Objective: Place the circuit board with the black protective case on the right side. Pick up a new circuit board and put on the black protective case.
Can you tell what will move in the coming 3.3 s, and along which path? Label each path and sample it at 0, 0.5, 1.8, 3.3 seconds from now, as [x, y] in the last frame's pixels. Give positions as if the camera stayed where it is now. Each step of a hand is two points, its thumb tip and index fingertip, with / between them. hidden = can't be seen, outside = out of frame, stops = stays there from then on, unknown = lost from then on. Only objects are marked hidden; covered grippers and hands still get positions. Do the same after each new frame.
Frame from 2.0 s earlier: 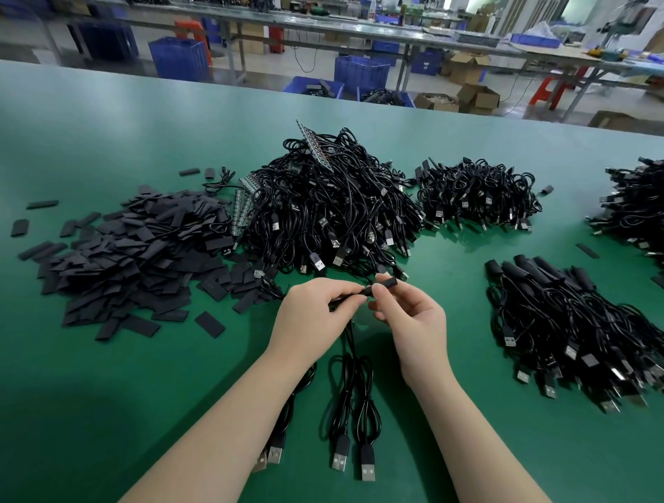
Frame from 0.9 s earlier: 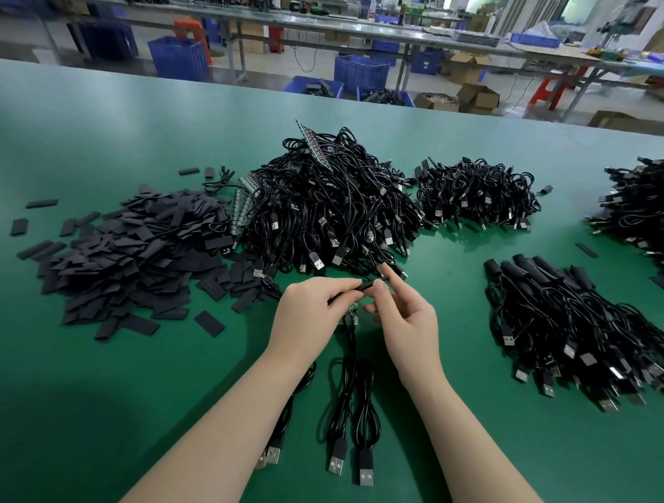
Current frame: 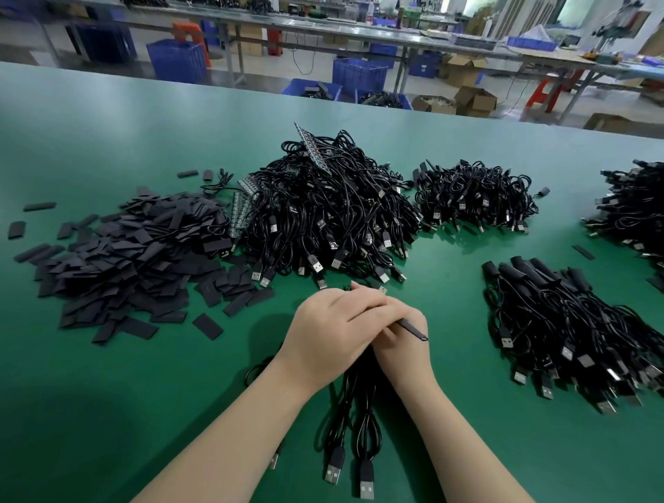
black USB cable with circuit board: [388, 324] [576, 261] hidden hidden
circuit board strip with USB cables: [338, 410] [338, 410] [307, 371] [301, 376]
black USB cable with circuit board: [367, 417] [367, 417] [359, 399] [367, 339]
left hand: [372, 301]/[399, 298] [389, 328]/[383, 294] [346, 298]/[344, 267] [333, 285]/[338, 253]
right hand: [365, 317]/[349, 297] [597, 209]/[567, 219] [353, 291]/[355, 288] [389, 274]/[388, 276]

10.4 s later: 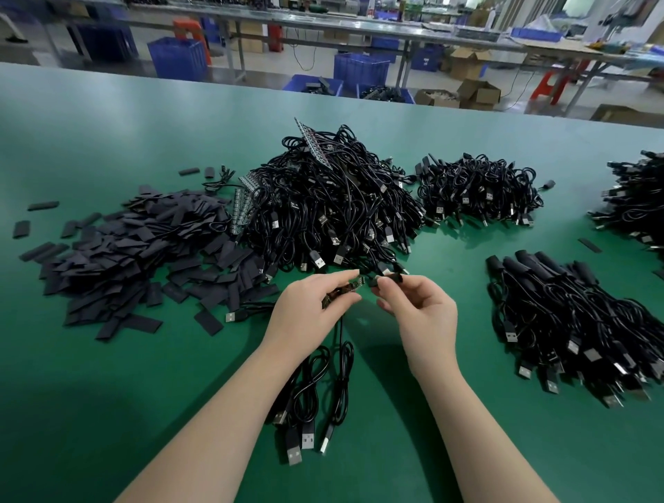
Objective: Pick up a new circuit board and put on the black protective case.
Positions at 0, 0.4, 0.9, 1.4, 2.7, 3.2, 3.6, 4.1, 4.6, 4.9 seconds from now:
black protective sleeve: [388, 279] [383, 282] [381, 282] [380, 282] [374, 285] [384, 280] stops
left hand: [355, 292]/[359, 270] [353, 295]/[359, 278] [356, 297]/[362, 279] [356, 295]/[363, 276] [361, 298]/[360, 267] [359, 293]/[362, 275] [358, 294]/[361, 283] [363, 294]/[363, 287] stops
right hand: [379, 282]/[382, 282] [376, 284]/[379, 287] [373, 290]/[377, 283] [372, 289]/[377, 284] [365, 291]/[371, 280] [378, 283]/[383, 278] stops

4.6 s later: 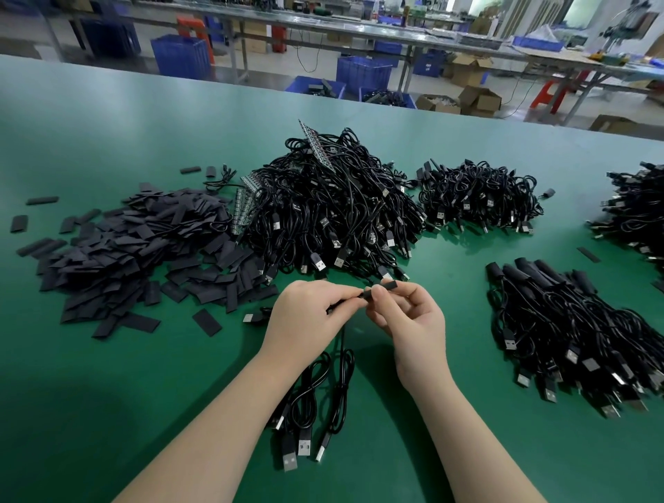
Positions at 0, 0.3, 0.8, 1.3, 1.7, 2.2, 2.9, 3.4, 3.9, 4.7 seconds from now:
black USB cable with circuit board: [333, 307] [334, 306] [333, 308] [334, 308] [333, 305] [332, 302] [328, 300] [334, 305] [335, 303] [547, 318]
black protective sleeve: [381, 288] [383, 288] [380, 287] [380, 288] [385, 288] [374, 282] [368, 283] [372, 285] [381, 285] [546, 281]
left hand: [365, 298]/[367, 291] [365, 299]/[368, 290] [364, 299]/[370, 293] [361, 299]/[369, 294] [365, 295]/[369, 289] [358, 292]/[361, 282] [355, 296]/[355, 280] [351, 298]/[368, 293] [360, 298]/[367, 284] [346, 294]/[355, 282]
right hand: [374, 291]/[380, 290] [376, 290]/[382, 290] [369, 293]/[385, 272] [367, 295]/[385, 280] [367, 294]/[377, 285] [367, 292]/[382, 267] [366, 294]/[382, 260] [357, 293]/[362, 273] [361, 291]/[353, 306] [564, 310]/[562, 310]

